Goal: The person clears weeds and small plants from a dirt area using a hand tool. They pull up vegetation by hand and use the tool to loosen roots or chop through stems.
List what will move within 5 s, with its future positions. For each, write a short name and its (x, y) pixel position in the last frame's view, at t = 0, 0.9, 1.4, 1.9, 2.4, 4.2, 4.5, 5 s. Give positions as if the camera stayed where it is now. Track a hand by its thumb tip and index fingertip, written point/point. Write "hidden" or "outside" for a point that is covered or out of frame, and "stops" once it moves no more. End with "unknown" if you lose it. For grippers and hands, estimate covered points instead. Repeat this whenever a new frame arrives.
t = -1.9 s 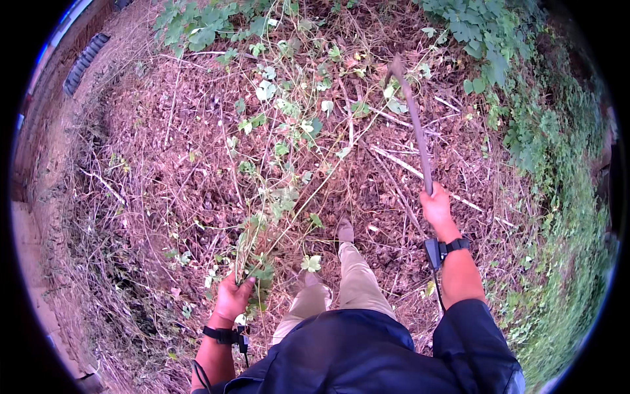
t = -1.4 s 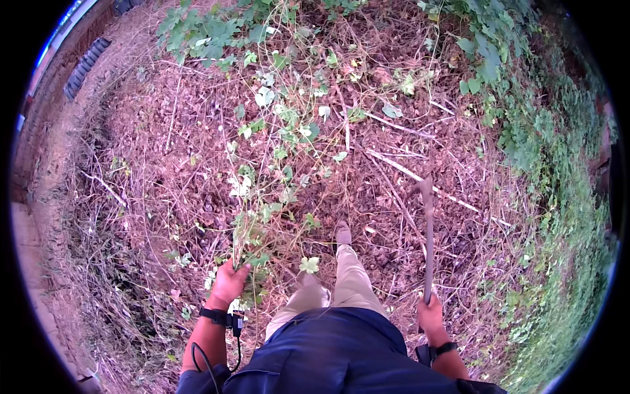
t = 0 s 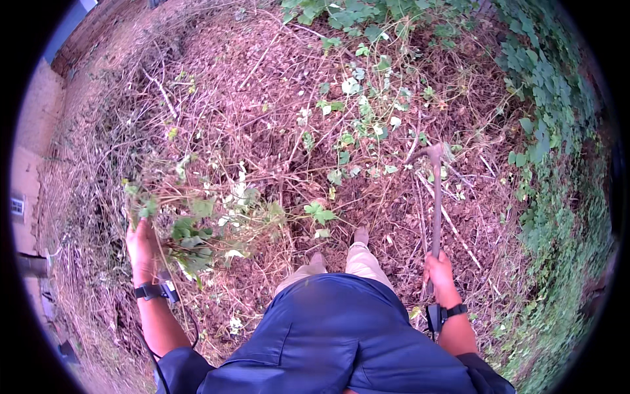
long-handled sickle: (437, 207) (293, 202) (294, 206) (288, 245) (294, 264) (390, 242) (418, 176) (351, 142)
bunch of leafy green vines: (182, 234) outside outside outside outside (273, 250) (268, 246) hidden
right hand: (427, 257)/(428, 257) (335, 234)/(335, 233) (327, 243)/(329, 242) (306, 269)/(310, 269) (342, 273)/(345, 271) (469, 292)/(464, 287) (471, 247)/(468, 241) (378, 169)/(380, 171)

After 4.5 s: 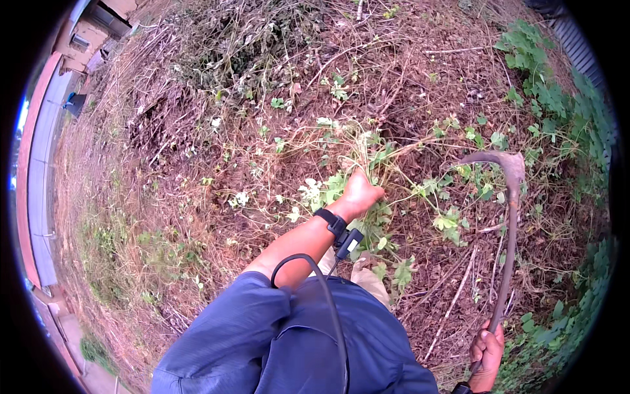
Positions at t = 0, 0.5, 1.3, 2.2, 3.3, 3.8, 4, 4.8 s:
long-handled sickle: (511, 246) (492, 176) (354, 197) (418, 218) hidden hidden hidden hidden
bunch of leafy green vines: (366, 172) (77, 280) hidden hidden hidden hidden hidden hidden
left hand: (376, 187)/(370, 173) (74, 321)/(68, 317) (274, 277)/(276, 275) (248, 264)/(249, 262) (238, 228)/(250, 220) (206, 274)/(213, 272) (202, 280)/(207, 279) (161, 271)/(167, 275)
right hand: (486, 330)/(488, 324) (488, 213)/(486, 216) (390, 237)/(391, 236) (420, 252)/(420, 251) (351, 172)/(349, 150) (210, 169)/(219, 163) (203, 171)/(214, 171) (151, 151)/(158, 153)

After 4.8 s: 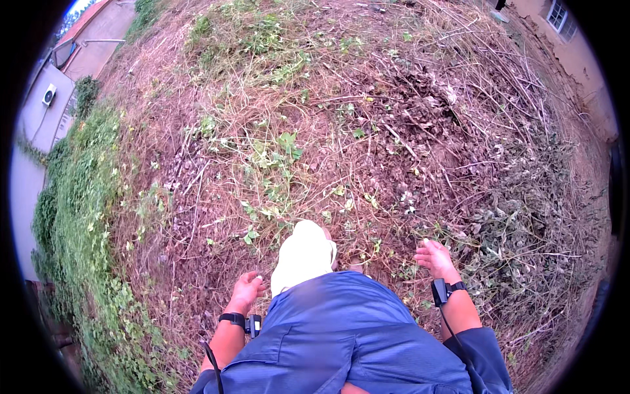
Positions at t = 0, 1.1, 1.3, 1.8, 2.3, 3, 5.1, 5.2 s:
left hand: (260, 278)/(255, 273) (262, 98)/(259, 104) (264, 73)/(260, 80) (280, 35)/(277, 41) (288, 5)/(286, 9) outside outside outside
right hand: (426, 241)/(422, 245) (375, 89)/(375, 95) (372, 62)/(372, 66) (360, 14)/(360, 18) (363, 0)/(363, 2) outside outside outside

